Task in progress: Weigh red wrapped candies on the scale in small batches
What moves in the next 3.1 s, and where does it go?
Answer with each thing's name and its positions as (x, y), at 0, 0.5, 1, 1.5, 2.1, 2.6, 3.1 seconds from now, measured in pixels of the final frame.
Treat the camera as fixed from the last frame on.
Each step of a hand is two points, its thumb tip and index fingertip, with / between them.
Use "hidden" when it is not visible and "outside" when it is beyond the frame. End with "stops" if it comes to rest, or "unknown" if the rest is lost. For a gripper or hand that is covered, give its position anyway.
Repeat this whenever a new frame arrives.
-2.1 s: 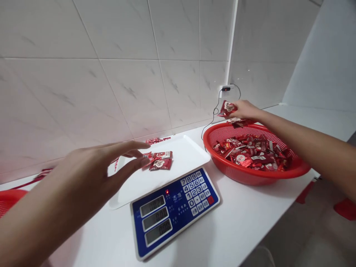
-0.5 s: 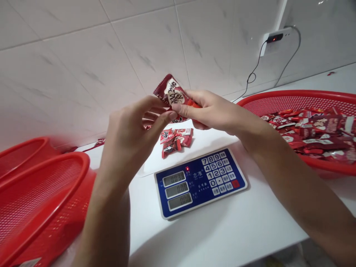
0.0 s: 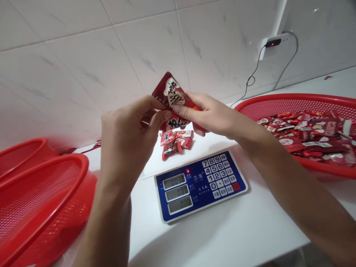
dark red candy packet with cream label: (170, 92) (181, 90) (194, 78) (173, 107) (171, 109) (182, 120) (201, 145)
orange-red wrapped candy: (191, 105) (197, 102) (211, 90) (198, 111) (197, 113) (209, 105) hidden
left hand: (168, 114)/(169, 115) (178, 124)/(163, 135) (184, 124)/(184, 114) (174, 109)/(175, 107) (173, 112)/(173, 112) (178, 124)/(177, 126) (187, 135)/(193, 131)
right hand: (167, 106)/(168, 112) (178, 100)/(183, 110) (190, 89)/(190, 96) (170, 118)/(178, 129) (175, 121)/(180, 131) (191, 110)/(189, 114) (206, 79)/(193, 88)

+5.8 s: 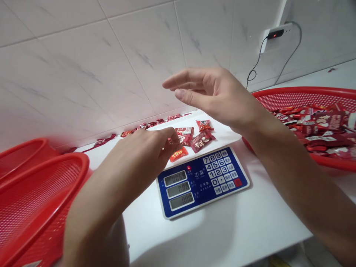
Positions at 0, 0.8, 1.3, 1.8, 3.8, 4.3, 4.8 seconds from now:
dark red candy packet with cream label: (201, 141) (201, 141) (199, 140) (198, 128) hidden hidden hidden
handful of red wrapped candies: hidden hidden hidden hidden hidden (272, 117) (246, 64)
right hand: (173, 90)/(161, 91) (174, 95)/(162, 91) (200, 144)/(193, 130) (201, 135)/(201, 133) unknown

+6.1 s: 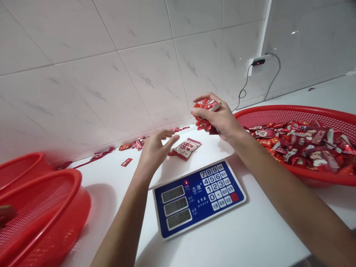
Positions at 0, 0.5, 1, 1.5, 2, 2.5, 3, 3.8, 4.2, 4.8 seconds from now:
handful of red wrapped candies: (206, 114) (190, 126) (194, 129) (190, 133) (195, 130) (195, 127) (187, 139) (195, 132) (191, 135) (192, 135)
red candy with gold label: hidden hidden (166, 132) (175, 140) (168, 148) stops
dark red candy packet with white print: hidden hidden hidden hidden hidden hidden (165, 138) (158, 165) (161, 164) (161, 164)
small red wrapped candy: hidden hidden hidden hidden (203, 158) (204, 160) (182, 159) (142, 158) (146, 150) (142, 141)
small dark red wrapped candy: hidden hidden hidden hidden hidden hidden hidden (187, 122) (180, 126) (178, 127)
left hand: (180, 134)/(177, 135) (191, 135)/(183, 130) (179, 131)/(174, 133) (186, 137)/(182, 137) (161, 145)/(162, 145) (208, 169)/(204, 166) (171, 139)/(175, 128) (159, 158)/(150, 167) (159, 154)/(157, 158) (163, 138)/(160, 142)
right hand: (187, 114)/(193, 105) (171, 127)/(180, 122) (178, 120)/(187, 117) (180, 119)/(190, 119) (182, 117)/(187, 117) (185, 109)/(184, 113) (175, 117)/(174, 132) (184, 120)/(184, 122) (176, 123)/(180, 126) (171, 120)/(181, 124)

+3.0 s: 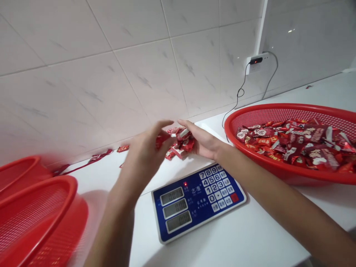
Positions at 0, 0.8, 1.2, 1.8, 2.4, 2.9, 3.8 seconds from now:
handful of red wrapped candies: (185, 139) (193, 132) (190, 135) (190, 135) (192, 137) (191, 138) (198, 129)
dark red candy packet with white print: (162, 139) (156, 167) (159, 165) stops
small red wrapped candy: (180, 160) (140, 160) (144, 151) (139, 142) stops
small dark red wrapped candy: hidden (184, 122) (178, 126) (177, 124) (175, 125) (174, 127) (181, 160)
left hand: (169, 140)/(173, 129) (157, 159)/(149, 168) (157, 155)/(155, 159) (161, 140)/(158, 143) (162, 140)/(161, 143) stops
right hand: (173, 117)/(173, 133) (182, 120)/(182, 122) (175, 123)/(178, 127) (168, 120)/(179, 125) (168, 122)/(177, 127) (167, 123)/(177, 128) (192, 128)/(182, 117)

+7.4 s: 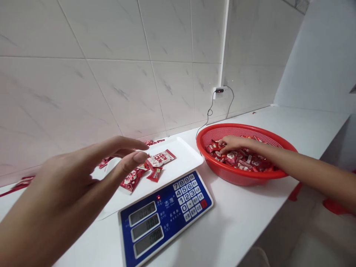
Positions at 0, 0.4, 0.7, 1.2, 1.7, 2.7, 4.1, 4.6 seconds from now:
bunch of red and white candies: (221, 146) (230, 152) (219, 128) (159, 139) (182, 126) (162, 142) (146, 177) (146, 177)
right hand: (219, 153)/(221, 151) (234, 158)/(225, 154) (212, 135)/(214, 137) (155, 138)/(155, 136) (178, 107)/(173, 115) (157, 128)/(155, 125) (150, 141)/(145, 128) (148, 143)/(144, 131)

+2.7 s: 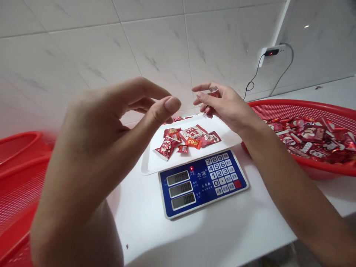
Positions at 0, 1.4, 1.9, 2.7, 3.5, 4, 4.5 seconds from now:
bunch of red and white candies: (211, 100) (191, 140) (191, 140) (189, 136) (185, 134) (182, 126) (196, 135)
left hand: (180, 102)/(180, 107) (184, 103)/(184, 110) (186, 103)/(184, 108) (189, 147)/(179, 118) (186, 139)/(185, 130) (180, 119)/(179, 117) (200, 140)/(198, 134)
right hand: (194, 93)/(191, 90) (186, 108)/(180, 94) (183, 111)/(179, 98) (204, 149)/(190, 126) (196, 135)/(196, 131) (187, 124)/(186, 127) (199, 130)/(190, 124)

